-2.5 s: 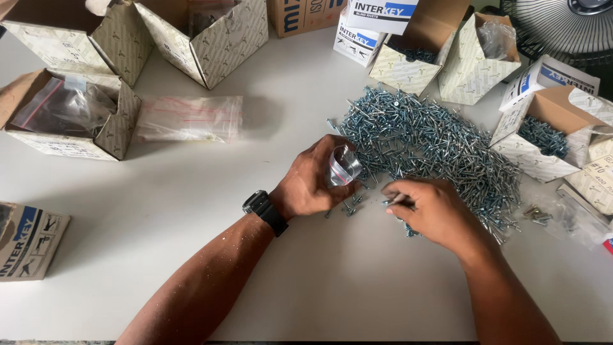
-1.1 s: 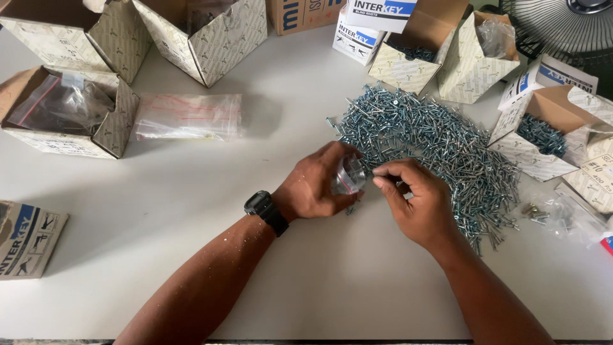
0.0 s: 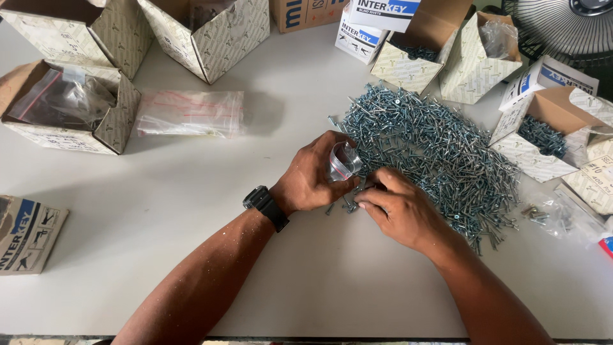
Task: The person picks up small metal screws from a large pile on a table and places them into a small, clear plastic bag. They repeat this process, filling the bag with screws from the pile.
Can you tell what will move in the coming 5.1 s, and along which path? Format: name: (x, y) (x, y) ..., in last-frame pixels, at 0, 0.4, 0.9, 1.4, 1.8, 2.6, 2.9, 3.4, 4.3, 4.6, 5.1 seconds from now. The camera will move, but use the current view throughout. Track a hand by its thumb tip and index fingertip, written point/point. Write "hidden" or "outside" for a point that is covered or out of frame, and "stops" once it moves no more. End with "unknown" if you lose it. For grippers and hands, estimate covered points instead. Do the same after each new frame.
left hand: (357, 182)/(352, 145) (357, 180)/(352, 145) (352, 169)/(344, 140) (349, 166)/(341, 138) (349, 167)/(341, 138) (350, 167)/(343, 137) (349, 168)/(344, 137) (351, 167)/(344, 136) (357, 177)/(346, 147) (359, 183)/(350, 151) (360, 186)/(355, 153)
right hand: (365, 203)/(363, 201) (364, 205)/(368, 204) (365, 185)/(367, 181) (353, 203)/(360, 202) (363, 195)/(360, 189) (373, 190)/(368, 184) (369, 200)/(359, 189) (346, 208)/(349, 196) (356, 220)/(352, 213) (369, 214)/(357, 210) (368, 209)/(365, 210)

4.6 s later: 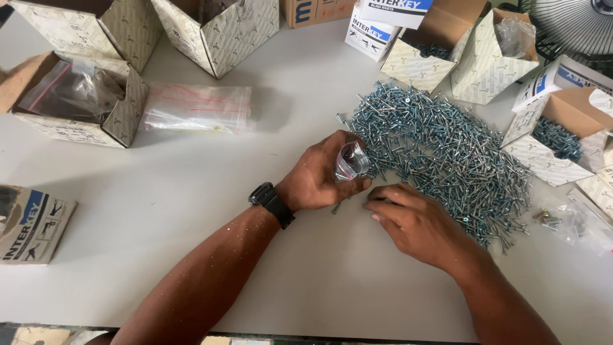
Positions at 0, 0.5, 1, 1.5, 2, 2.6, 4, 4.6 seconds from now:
small clear zip bag: (351, 162) (355, 167) (363, 182) (362, 189) (361, 187) (360, 176) (362, 180) (364, 181)
pinch of small metal screws: hidden hidden (390, 186) (373, 177) (374, 178) hidden hidden hidden
left hand: (367, 183)/(359, 150) (369, 186)/(364, 152) (367, 199)/(372, 158) (367, 206)/(376, 167) (368, 208)/(374, 166) (367, 197)/(372, 155) (372, 201)/(373, 155) (374, 203)/(375, 157)
right hand: (376, 215)/(364, 210) (375, 209)/(372, 210) (393, 184)/(393, 173) (379, 182)/(382, 173) (377, 184)/(382, 175) (392, 174)/(395, 169) (380, 196)/(382, 194) (395, 182)/(390, 175)

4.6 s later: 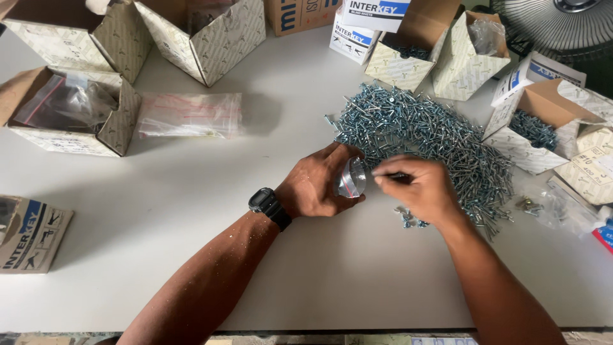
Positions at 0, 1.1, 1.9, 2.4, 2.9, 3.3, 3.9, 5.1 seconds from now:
small clear zip bag: (351, 178) (346, 173) (351, 181) (351, 181) (352, 178) (352, 181) (345, 170) (350, 161)
left hand: (362, 198)/(361, 155) (356, 193)/(357, 153) (359, 199)/(359, 158) (358, 199)/(361, 155) (356, 196)/(361, 155) (355, 200)/(362, 156) (357, 189)/(357, 150) (366, 177)/(357, 143)
right hand: (382, 179)/(377, 172) (413, 229)/(406, 219) (371, 200)/(374, 198) (384, 191)/(380, 181) (369, 204)/(365, 204) (375, 179)/(380, 171) (429, 206)/(422, 198) (413, 184)/(405, 175)

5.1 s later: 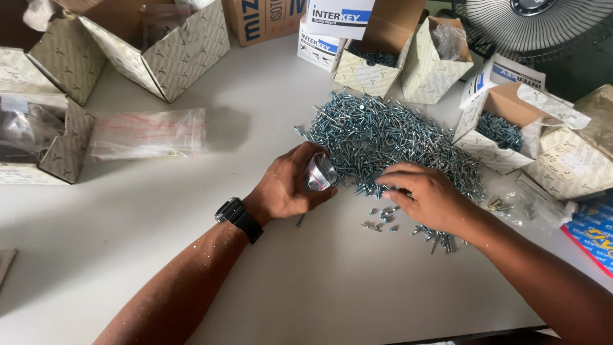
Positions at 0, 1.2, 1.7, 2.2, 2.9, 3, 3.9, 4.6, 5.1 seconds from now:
small clear zip bag: (320, 172) (326, 165) (330, 173) (337, 182) stops
pinch of small metal screws: hidden hidden (372, 195) (366, 169) (350, 169) (350, 171) hidden hidden hidden
left hand: (337, 189)/(326, 154) (342, 186)/(333, 147) (344, 193)/(336, 153) (347, 204)/(345, 160) (343, 204)/(345, 162) stops
right hand: (386, 191)/(378, 183) (381, 207)/(368, 193) (370, 200)/(367, 198) (368, 180)/(368, 171) (351, 177)/(349, 167) (349, 179)/(349, 169) (371, 199)/(368, 196) (359, 205)/(360, 205) (363, 204)/(362, 208)

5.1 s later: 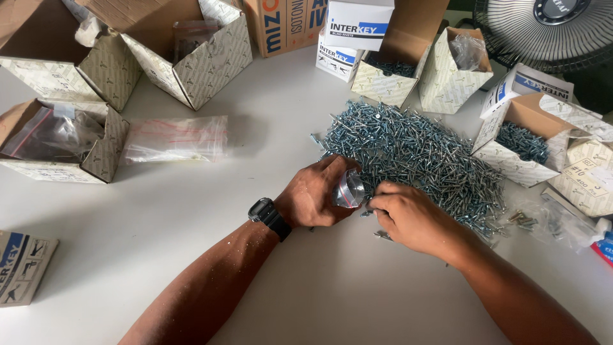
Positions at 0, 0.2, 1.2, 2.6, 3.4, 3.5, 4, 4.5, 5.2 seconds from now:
right hand: (376, 211)/(376, 216) (366, 216)/(368, 215) (375, 209)/(375, 213) (365, 189)/(364, 179) (391, 199)/(384, 188) (381, 204)/(376, 190) (384, 200)/(381, 193) (396, 202)/(387, 194) (386, 207)/(374, 197)

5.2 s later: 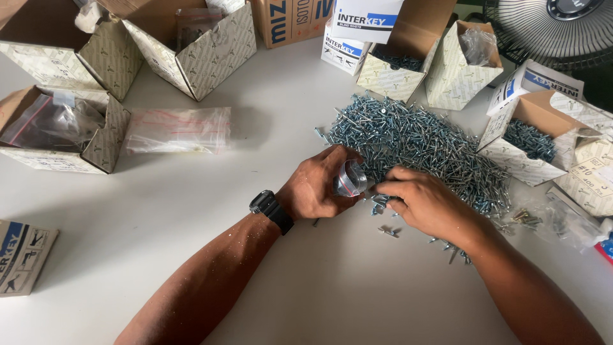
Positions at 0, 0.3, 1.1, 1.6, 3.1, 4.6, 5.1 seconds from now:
right hand: (390, 204)/(378, 194) (382, 205)/(377, 200) (384, 200)/(381, 196) (390, 212)/(386, 202) (371, 182)/(366, 177) (384, 201)/(379, 196) (389, 204)/(382, 202)

